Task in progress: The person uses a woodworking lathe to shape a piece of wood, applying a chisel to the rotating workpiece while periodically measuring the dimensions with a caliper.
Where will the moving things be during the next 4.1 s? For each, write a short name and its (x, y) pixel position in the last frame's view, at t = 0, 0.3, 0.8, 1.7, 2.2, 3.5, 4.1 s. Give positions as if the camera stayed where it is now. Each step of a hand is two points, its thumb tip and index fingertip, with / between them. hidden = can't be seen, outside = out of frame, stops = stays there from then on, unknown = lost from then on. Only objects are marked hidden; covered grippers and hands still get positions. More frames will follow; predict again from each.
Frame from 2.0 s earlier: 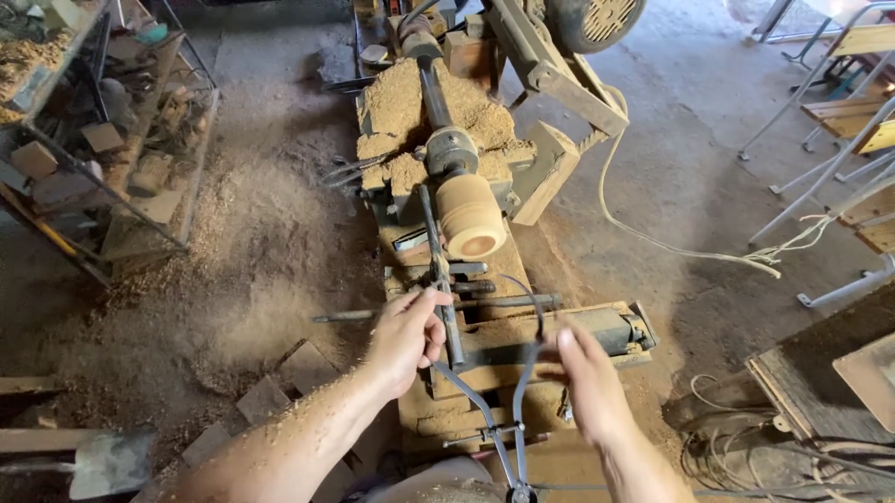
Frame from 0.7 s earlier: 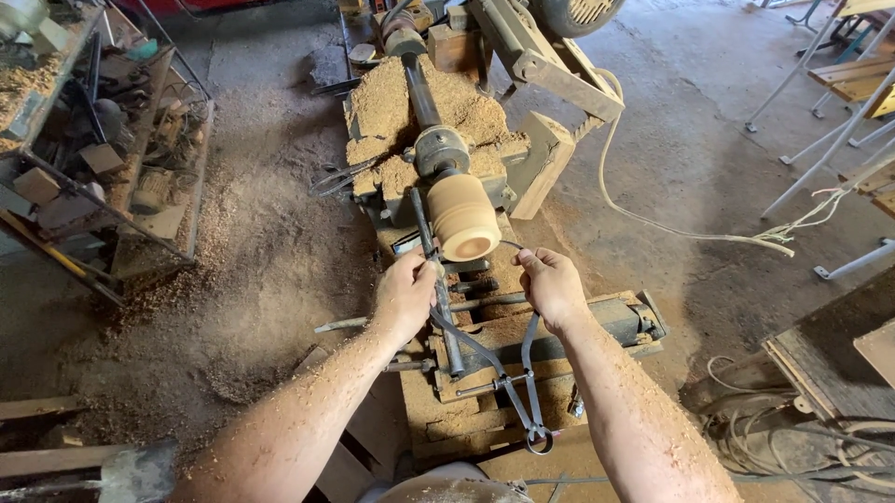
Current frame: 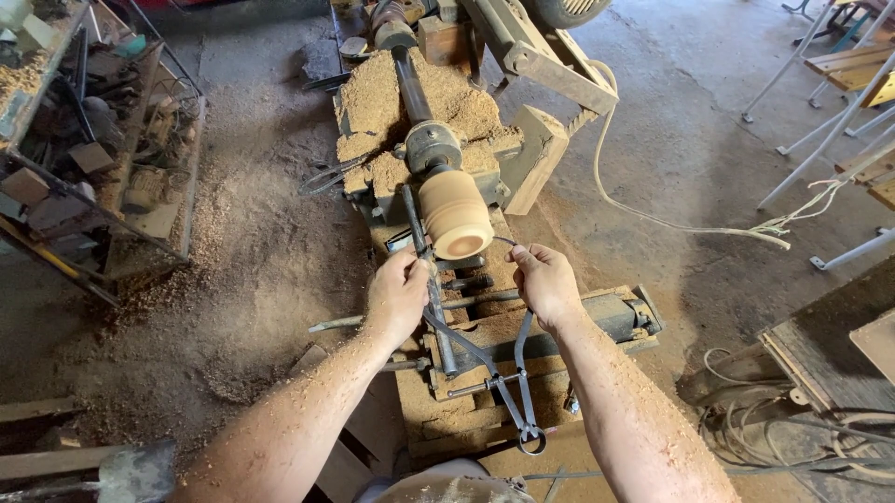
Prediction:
metal spring caliper: (498, 363) (497, 364) (498, 363) (498, 363) (498, 363) (500, 364) (530, 452)
left hand: (423, 258)/(430, 270) (423, 261)/(431, 272) (423, 260)/(432, 271) (426, 264)/(433, 276) (421, 262)/(430, 274) (421, 262)/(430, 270) (468, 393)/(472, 408)

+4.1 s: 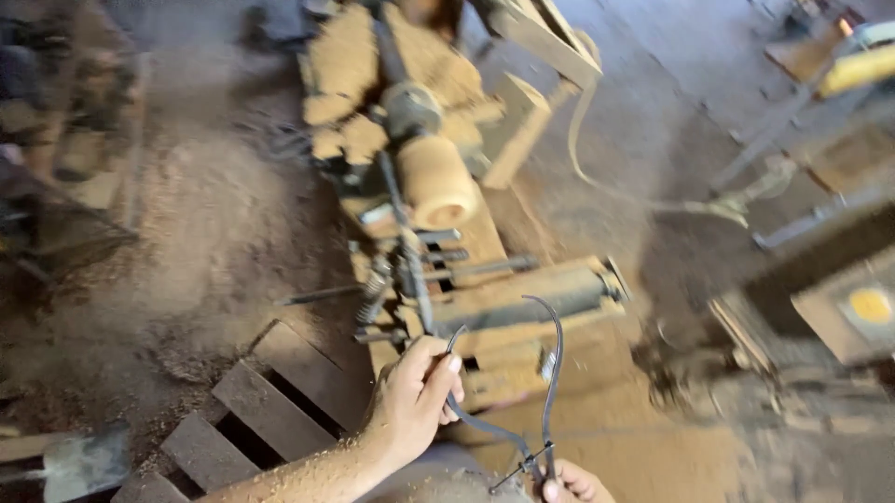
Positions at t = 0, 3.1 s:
left hand: (453, 358)/(457, 372) (219, 373)/(215, 375)

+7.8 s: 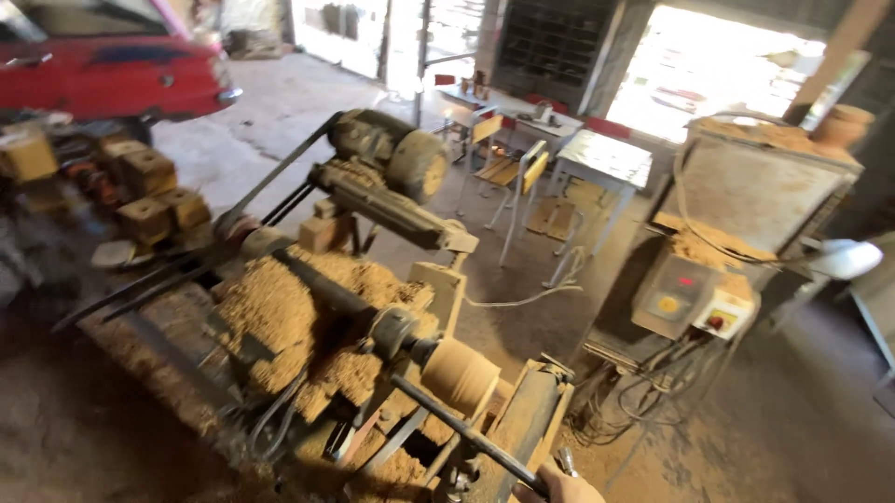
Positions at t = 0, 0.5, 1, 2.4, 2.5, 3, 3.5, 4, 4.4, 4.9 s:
dark-handled turning chisel: hidden hidden outside outside outside outside (436, 498) stops

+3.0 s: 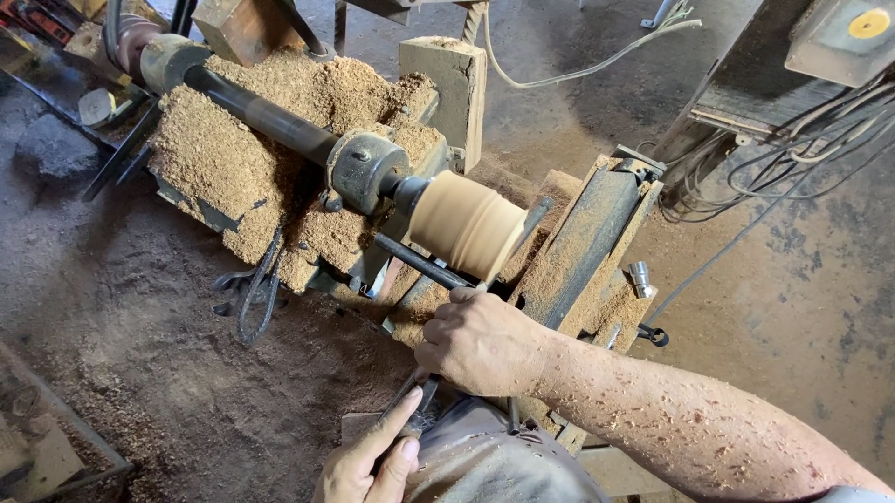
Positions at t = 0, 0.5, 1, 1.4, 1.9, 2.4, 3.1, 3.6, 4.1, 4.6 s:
right hand: (409, 362)/(440, 359) (424, 353)/(448, 359) (416, 356)/(447, 359) (423, 353)/(448, 362) (424, 356)/(449, 362) (436, 344)/(424, 345) (436, 346)/(455, 357) (431, 342)/(432, 350) (440, 345)/(450, 360) (435, 353)/(445, 360)

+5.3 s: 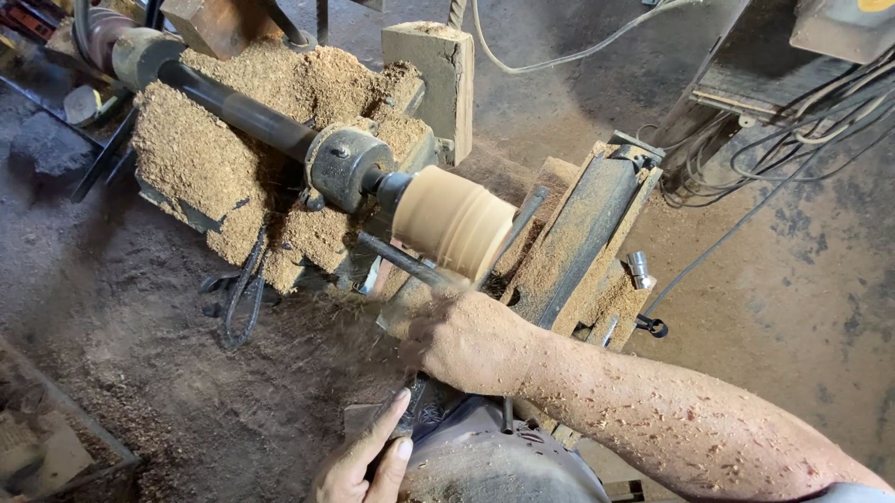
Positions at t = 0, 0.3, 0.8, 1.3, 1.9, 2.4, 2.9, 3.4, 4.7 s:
dark-handled turning chisel: (417, 387) (416, 385) (417, 388) (418, 388) (415, 387) (401, 388) (392, 377) (390, 374) (389, 370)
left hand: (398, 438)/(402, 400) (402, 439)/(402, 398) (400, 439)/(402, 397) (399, 441)/(403, 399) (398, 441)/(400, 398) (391, 449)/(392, 391) (380, 427)/(385, 382) (377, 427)/(384, 382) (387, 425)/(385, 378)
right hand: (418, 348)/(432, 358) (431, 345)/(429, 350) (422, 346)/(430, 356) (421, 343)/(426, 356) (421, 353)/(425, 358) (377, 370)/(407, 349) (385, 334)/(409, 325) (410, 265)/(427, 298) (361, 341)/(388, 327)

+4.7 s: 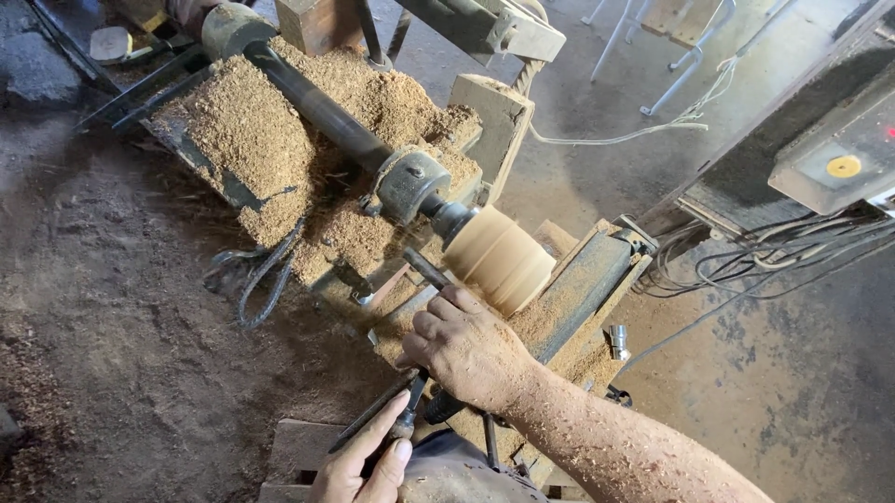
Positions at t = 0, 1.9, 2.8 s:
left hand: (401, 442)/(406, 396) (377, 431)/(395, 384) (386, 443)/(398, 392)
right hand: (396, 355)/(424, 347) (463, 287)/(467, 298) (385, 357)/(417, 351)

